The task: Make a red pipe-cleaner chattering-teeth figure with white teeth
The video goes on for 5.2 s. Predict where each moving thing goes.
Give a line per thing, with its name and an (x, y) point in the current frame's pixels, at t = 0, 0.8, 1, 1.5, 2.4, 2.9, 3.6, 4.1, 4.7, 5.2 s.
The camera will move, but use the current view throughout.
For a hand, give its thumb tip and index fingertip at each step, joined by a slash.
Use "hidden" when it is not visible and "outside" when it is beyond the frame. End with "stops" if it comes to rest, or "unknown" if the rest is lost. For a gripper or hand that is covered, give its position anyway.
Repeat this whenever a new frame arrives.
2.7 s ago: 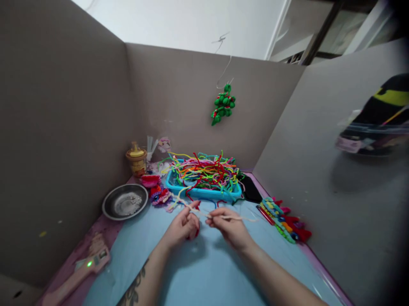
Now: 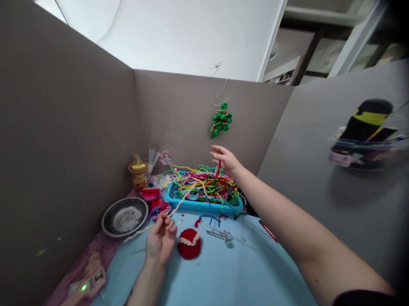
white pipe cleaner: (167, 217) (164, 216) (163, 216) (184, 235) (194, 220) (196, 240) (195, 239) (166, 249) (171, 261) (171, 261)
translucent glue stick: (245, 241) (245, 241) (245, 241) (245, 241) (245, 241) (245, 241) (245, 241) (233, 239) (216, 236) (213, 235)
red pipe cleaner: (219, 167) (207, 167) (207, 165) stops
left hand: (164, 216)/(164, 216) (160, 216)/(160, 217) (161, 216)/(160, 216) (181, 228)/(179, 233) (193, 228)/(190, 227) (207, 245)/(212, 241) (207, 246)/(212, 242) (198, 238)/(201, 233) (204, 239)/(208, 236) (206, 241)/(211, 240)
right hand: (213, 154)/(211, 144) (203, 197)/(207, 201) (209, 197)/(213, 201) (228, 222)/(226, 200) (225, 232)/(223, 235) (219, 243)/(215, 236) (218, 240)/(217, 240) (230, 235)/(227, 233) (219, 241)/(217, 244) (218, 243)/(215, 236)

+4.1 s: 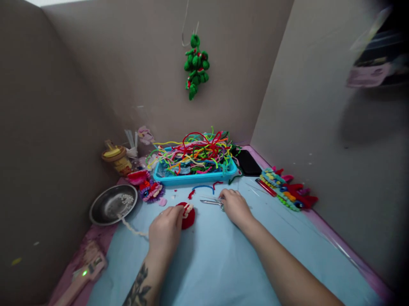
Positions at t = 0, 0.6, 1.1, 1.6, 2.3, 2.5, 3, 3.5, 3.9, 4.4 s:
white pipe cleaner: (147, 235) (154, 244) (154, 244) (157, 243) (155, 249) (158, 247) (158, 248) (159, 237) (157, 238) (156, 250)
translucent glue stick: (224, 206) (202, 210) (198, 210) (196, 214) (188, 218) (189, 219) (194, 219) (195, 219) (196, 225) (194, 219)
left hand: (185, 214)/(186, 210) (189, 215)/(194, 211) (192, 217)/(198, 214) (193, 219)/(201, 221) (199, 219)/(202, 219) (197, 219)/(200, 217) (199, 223)/(205, 217) (197, 223)/(204, 224) (198, 224)/(206, 224) (199, 225)/(204, 221)
right hand: (224, 200)/(220, 199) (206, 213)/(205, 217) (206, 215)/(202, 209) (206, 217)/(201, 214) (206, 222)/(196, 220) (207, 221)/(199, 219) (204, 217)/(208, 216) (202, 223)/(206, 221) (203, 222)/(207, 222) (206, 220)/(200, 214)

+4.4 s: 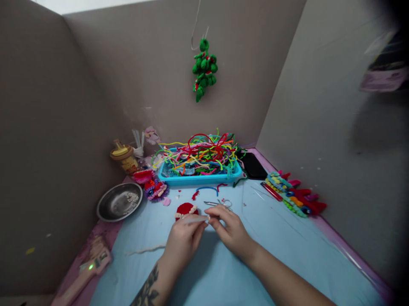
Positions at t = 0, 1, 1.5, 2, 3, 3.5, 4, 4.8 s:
white pipe cleaner: (161, 247) (161, 251) (206, 219) (209, 221) (205, 219) (207, 218) (207, 218) (207, 215)
right hand: (211, 220)/(204, 214) (209, 216)/(207, 219) (211, 217)/(206, 218) (212, 220)/(212, 224) (210, 219)/(206, 221) (212, 217)/(209, 220) stops

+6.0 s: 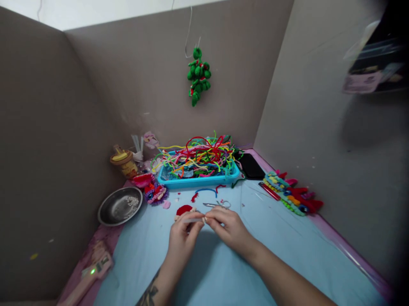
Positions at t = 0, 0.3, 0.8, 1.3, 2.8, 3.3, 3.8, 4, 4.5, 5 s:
translucent glue stick: (194, 220) (199, 212) (196, 216) (195, 217) (197, 221) (197, 222) (198, 224) (198, 224) (195, 218) (198, 210)
left hand: (201, 222)/(202, 217) (199, 219)/(200, 218) (201, 221)/(201, 217) (202, 219)/(202, 221) (202, 224)/(203, 218) (205, 223)/(204, 222) (210, 225)/(208, 224) (209, 224)/(207, 223) (202, 222)/(201, 215) (201, 220)/(201, 222)
right hand: (208, 219)/(203, 223) (210, 213)/(209, 217) (210, 214)/(209, 216) (210, 218)/(210, 225) (212, 216)/(212, 221) (213, 220)/(214, 228) (214, 221)/(214, 232) (213, 220)/(211, 227) (211, 220)/(205, 222) (213, 214)/(210, 217)

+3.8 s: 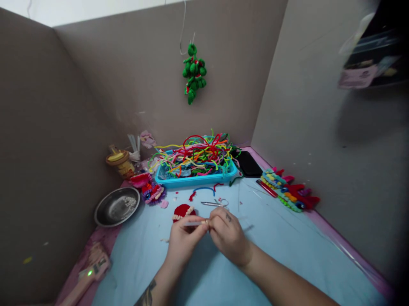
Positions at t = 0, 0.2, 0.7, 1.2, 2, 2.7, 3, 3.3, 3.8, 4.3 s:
white pipe cleaner: (206, 222) (205, 221) (202, 218) (204, 212) (203, 218) stops
translucent glue stick: (195, 224) (195, 223) (192, 218) (195, 209) (195, 216) stops
left hand: (207, 224)/(205, 223) (206, 223)/(204, 222) (199, 221)/(198, 214) (198, 219)/(199, 221) (194, 217)/(198, 221) (196, 217)/(197, 215) (197, 218)/(200, 216) (200, 221)/(202, 218) (202, 220)/(203, 216) (196, 217)/(201, 221)
right hand: (211, 220)/(211, 231) (210, 219)/(208, 226) (208, 219)/(202, 221) (210, 214)/(207, 216) (210, 218)/(208, 220) (212, 213)/(209, 215) (211, 213)/(209, 215) (211, 215)/(209, 218) (212, 214)/(209, 219) (211, 215)/(210, 221)

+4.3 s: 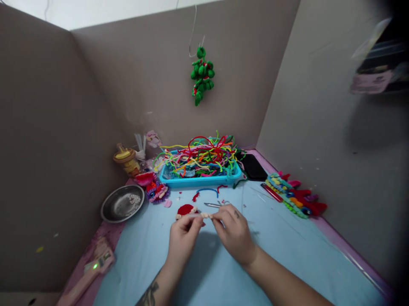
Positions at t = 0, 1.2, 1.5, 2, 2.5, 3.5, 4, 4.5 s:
left hand: (200, 217)/(205, 222) (198, 217)/(202, 217) (201, 221)/(202, 217) (195, 215)/(199, 214) stops
right hand: (216, 216)/(214, 222) (214, 215)/(213, 219) (214, 215)/(214, 218) (210, 222)/(210, 220) (209, 221)/(204, 221) stops

